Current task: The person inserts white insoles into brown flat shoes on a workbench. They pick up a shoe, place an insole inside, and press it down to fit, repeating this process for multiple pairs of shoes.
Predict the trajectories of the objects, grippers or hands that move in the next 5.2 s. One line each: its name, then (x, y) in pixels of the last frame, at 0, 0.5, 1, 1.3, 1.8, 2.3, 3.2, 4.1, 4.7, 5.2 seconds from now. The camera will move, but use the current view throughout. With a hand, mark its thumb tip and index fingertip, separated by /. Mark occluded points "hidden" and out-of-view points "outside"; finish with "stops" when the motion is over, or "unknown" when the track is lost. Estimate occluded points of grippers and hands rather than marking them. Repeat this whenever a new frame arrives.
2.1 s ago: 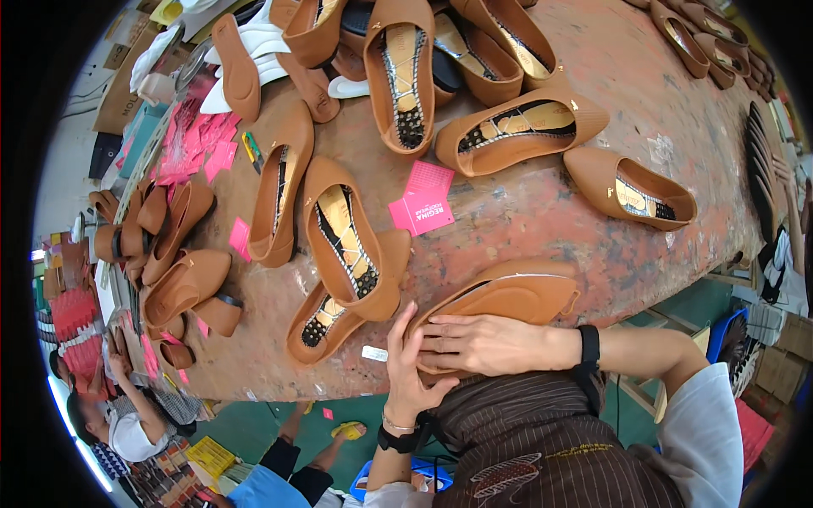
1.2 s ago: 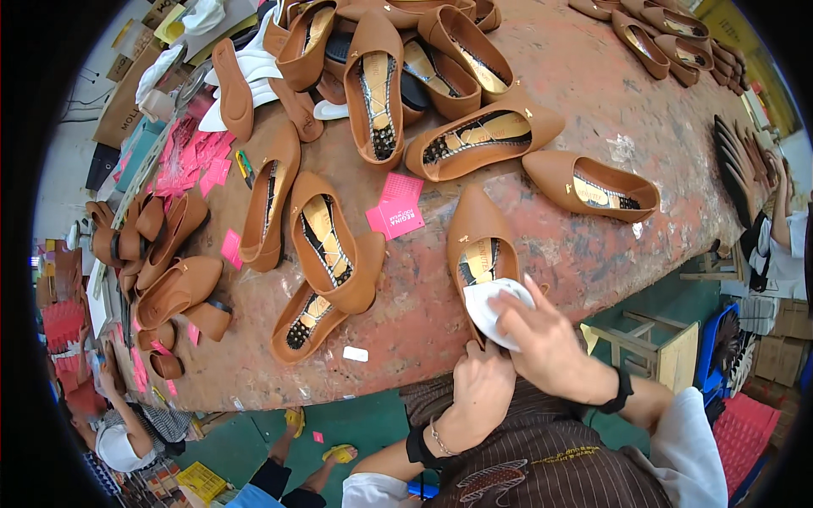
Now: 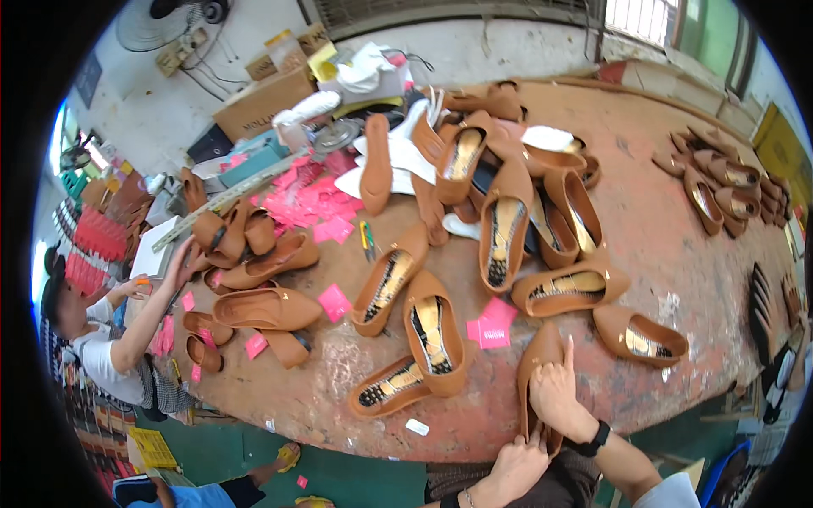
brown pointed flat shoe: (541, 385) (263, 272) (217, 202) (217, 202) hidden hidden hidden hidden hidden hidden
brown insole with white underside: (540, 404) (259, 285) (213, 200) hidden hidden hidden hidden hidden hidden hidden
bunch of white and brown insoles: (396, 155) (396, 155) (411, 162) (409, 158) (647, 103) (651, 281) (639, 285) stops
brown pointed flat shoe: (639, 337) (639, 337) (639, 337) (639, 337) (639, 337) (639, 337) (657, 357) (504, 414) (508, 405) (507, 412)
brown insole with white underside: hidden hidden hidden hidden hidden hidden (726, 346) (582, 391) (509, 419) (511, 420)
left hand: (538, 458)/(540, 442) (283, 404)/(277, 374) (239, 368)/(269, 373) (218, 388)/(253, 405) outside (507, 439)/(510, 419) (627, 376)/(634, 371) (452, 446)/(457, 426) (490, 458)/(419, 419) (463, 437)/(455, 415)
right hand: (541, 384)/(544, 378) (513, 213)/(503, 203) (392, 176)/(417, 131) (395, 169)/(408, 148) (739, 87)/(724, 71) (713, 307)/(708, 302) (740, 320)/(732, 327) (599, 403)/(583, 376) (480, 445)/(471, 428) (468, 451)/(447, 437)

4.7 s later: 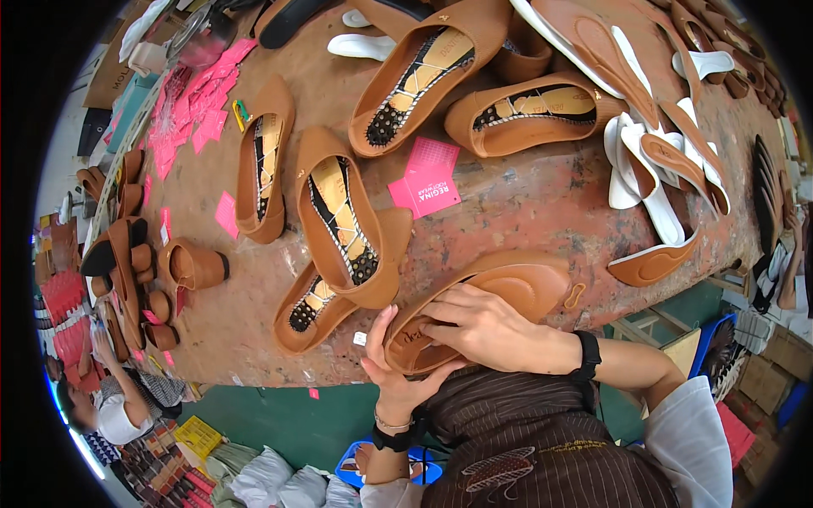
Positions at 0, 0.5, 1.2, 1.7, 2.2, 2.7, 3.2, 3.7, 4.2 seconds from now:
brown pointed flat shoe: (470, 309) (472, 313) (493, 258) (498, 255) (498, 262) (484, 278) hidden hidden hidden
brown insole with white underside: (480, 311) (482, 310) (501, 284) (501, 265) (501, 281) (469, 293) hidden hidden hidden
brown pointed flat shoe: (346, 217) (346, 217) (346, 217) (346, 217) (346, 217) (346, 217) (346, 217) (346, 217) (321, 208)
brown insole with white underside: (654, 262) (654, 262) (654, 262) (654, 262) (654, 262) (654, 262) (621, 267) (656, 276) (659, 277)
brown insole with white underside: (657, 203) (657, 203) (657, 203) (657, 203) (657, 203) (657, 203) (657, 203) (576, 257) (559, 253)
left hand: (466, 364)/(352, 355) (423, 349)/(405, 322) (519, 355)/(508, 325) (521, 358)/(506, 340) (523, 354)/(508, 338) (482, 387)/(477, 359) (165, 354)/(147, 327) (585, 267)/(609, 228) (371, 256)/(340, 249)
right hand: (450, 352)/(432, 332) (438, 361)/(407, 346) (515, 298)/(509, 271) (505, 287)/(497, 247) (494, 272)/(484, 232) (559, 293)/(550, 272) (641, 252)/(653, 250) (663, 293)/(707, 255) (691, 282)/(684, 213)

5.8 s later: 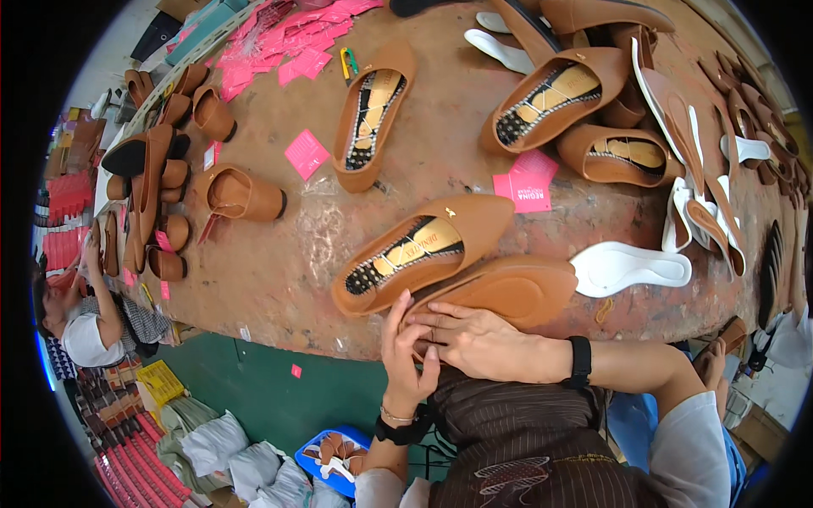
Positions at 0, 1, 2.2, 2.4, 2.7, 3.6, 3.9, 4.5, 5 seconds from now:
brown pointed flat shoe: (485, 302) (525, 274) (515, 282) (391, 266) (183, 156) stops
brown insole with white underside: (493, 302) (523, 283) (508, 299) (367, 282) (183, 165) stops
brown pointed flat shoe: (555, 102) (555, 102) (555, 102) (555, 102) (555, 102) (512, 339) (530, 320) (529, 319) (540, 289)
brown insole with white underside: (628, 269) (628, 269) (628, 269) (595, 273) (627, 263) (591, 312) (532, 324) (527, 324) (545, 286)
left hand: (434, 345)/(422, 322) (543, 368)/(533, 354) (505, 389)/(506, 369) (330, 381)/(317, 376) (310, 178)/(280, 137) (473, 358)/(451, 321) (488, 370)/(413, 336) (472, 357)/(462, 308) (505, 354)/(498, 324)
right hand: (448, 356)/(425, 338) (532, 290)/(524, 260) (562, 303)/(558, 276) (589, 296)/(609, 260) (627, 297)/(642, 245) (570, 333)/(586, 271) (482, 364)/(473, 335) (473, 365)/(451, 342) (555, 261)/(567, 231)

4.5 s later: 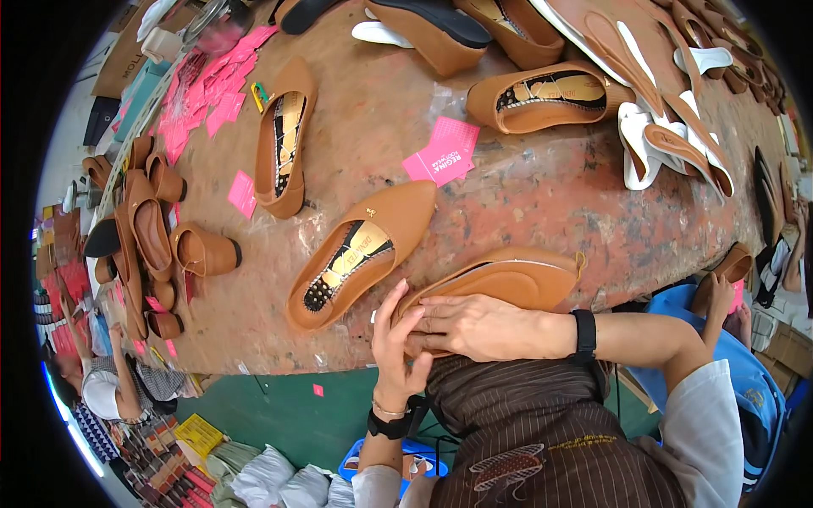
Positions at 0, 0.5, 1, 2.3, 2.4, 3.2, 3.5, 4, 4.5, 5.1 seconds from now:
bunch of white and brown insoles: (650, 102) (650, 102) (650, 102) (650, 102) (650, 102) (650, 102) (633, 109) (595, 124) (478, 33) (541, 63)
brown pointed flat shoe: (483, 298) (474, 260) (489, 237) (455, 235) (440, 239) (154, 209) stops
brown insole with white underside: (489, 302) (478, 256) (494, 262) (455, 252) (442, 255) (157, 209) stops
brown pointed flat shoe: (549, 99) (549, 99) (549, 99) (549, 99) (549, 99) (566, 96) (552, 218) (492, 291) (492, 291) (474, 280)
brown insole with white underside: (683, 155) (683, 155) (683, 155) (683, 155) (683, 155) (675, 191) (712, 125) (592, 315) (676, 359) (588, 260)
left hand: (433, 349)/(412, 302) (475, 337)/(454, 310) (517, 340)/(506, 324) (503, 335)/(497, 315) (485, 350)/(479, 332) (502, 138)/(502, 120) (492, 272)/(489, 256) (608, 178)/(599, 165) (480, 21)/(467, 22) (432, 328)/(431, 324)
right hand: (444, 355)/(417, 337) (495, 231)/(498, 196) (508, 275)/(499, 242) (487, 244)/(488, 240) (491, 273)/(485, 270) (677, 190)/(688, 185) (704, 139)/(705, 130) (622, 280)/(610, 263) (683, 334)/(683, 321) (593, 291)/(582, 236)

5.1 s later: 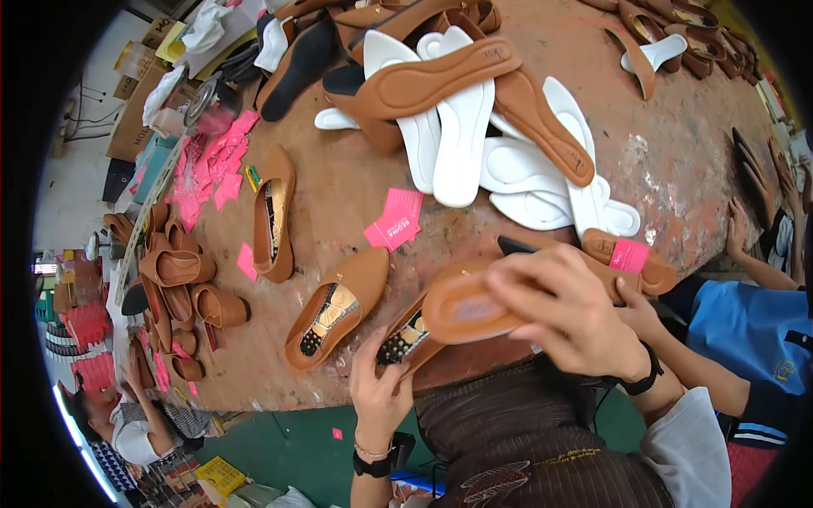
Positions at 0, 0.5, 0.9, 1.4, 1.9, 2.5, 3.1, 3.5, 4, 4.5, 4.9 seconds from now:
bunch of white and brown insoles: (464, 114) (464, 114) (464, 114) (464, 114) (464, 114) (464, 114) (464, 114) (464, 114) (464, 114) (464, 114) (478, 161)
brown pointed flat shoe: (432, 324) (430, 325) (433, 322) (399, 312) (417, 305) (418, 305) (425, 304) (429, 312) (366, 294) hidden hidden
brown insole with white underside: (495, 302) (442, 336) (442, 329) (400, 316) (431, 342) (428, 324) (428, 319) (435, 329) (374, 314) hidden hidden
brown insole with white underside: (630, 260) (630, 260) (630, 260) (630, 260) (630, 260) (630, 260) (630, 260) (630, 255) (630, 276) (595, 305) (640, 296)
brown flat shoe with pink tag: (565, 264) (565, 264) (565, 264) (565, 264) (565, 264) (565, 264) (565, 264) (565, 264) (459, 372) (273, 327) (191, 292)
left hand: (407, 367)/(403, 363) (434, 378)/(329, 373) (405, 387)/(364, 351) (395, 376)/(368, 373) (465, 393)/(455, 375) (470, 390)/(462, 379) (467, 392)/(453, 365) (545, 330)/(511, 282) (412, 371)/(378, 322) (271, 304)/(213, 247) (542, 265)/(555, 251)
right hand: (518, 327)/(496, 281) (420, 374)/(404, 358) (409, 387)/(393, 378) (413, 347)/(404, 323) (443, 373)/(423, 340) (426, 322)/(414, 288) (416, 310)/(419, 294) (618, 275)/(625, 235) (622, 247)/(604, 273) (579, 284)/(556, 278) (640, 273)/(617, 274)

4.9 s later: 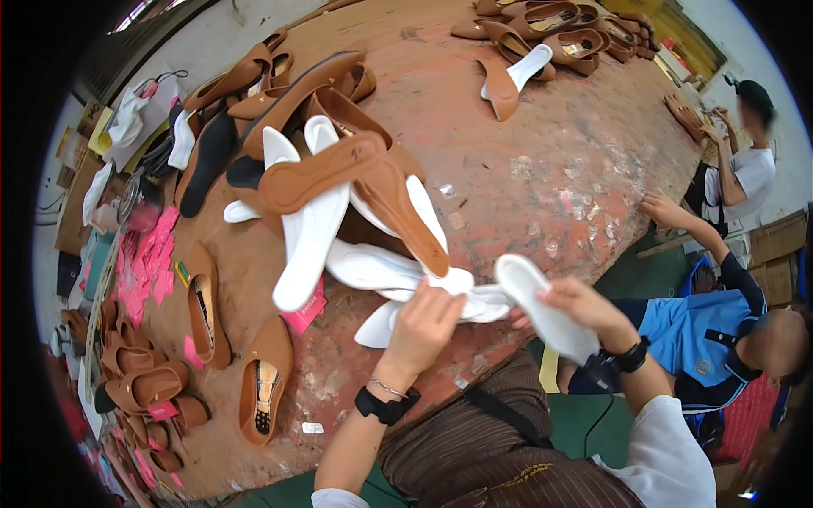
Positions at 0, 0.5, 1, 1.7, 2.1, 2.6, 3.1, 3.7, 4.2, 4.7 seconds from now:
brown pointed flat shoe: (266, 381) (266, 381) (266, 381) (277, 380) (358, 397) (362, 399) (365, 397) (367, 374) (372, 366) (370, 365)
brown insole with white underside: (546, 309) (532, 285) (442, 376) (443, 341) (380, 376) (378, 400) (377, 396) (362, 371) (373, 375) (367, 364)
left hand: (443, 308)/(452, 292) (513, 289)/(497, 271) (398, 345)/(409, 350) (299, 429)/(290, 430) (361, 430)/(302, 428) (374, 434)/(279, 450) (345, 442)/(320, 426) (383, 404)/(347, 382) (365, 377)/(349, 372) (369, 375)/(328, 360)
right hand: (543, 286)/(523, 294) (533, 270)/(511, 276) (434, 364)/(446, 357) (445, 301)/(416, 293) (371, 422)/(349, 410) (357, 435)/(348, 428) (359, 444)/(333, 435) (356, 341)/(358, 288) (377, 366)/(374, 341) (382, 376)/(373, 307)

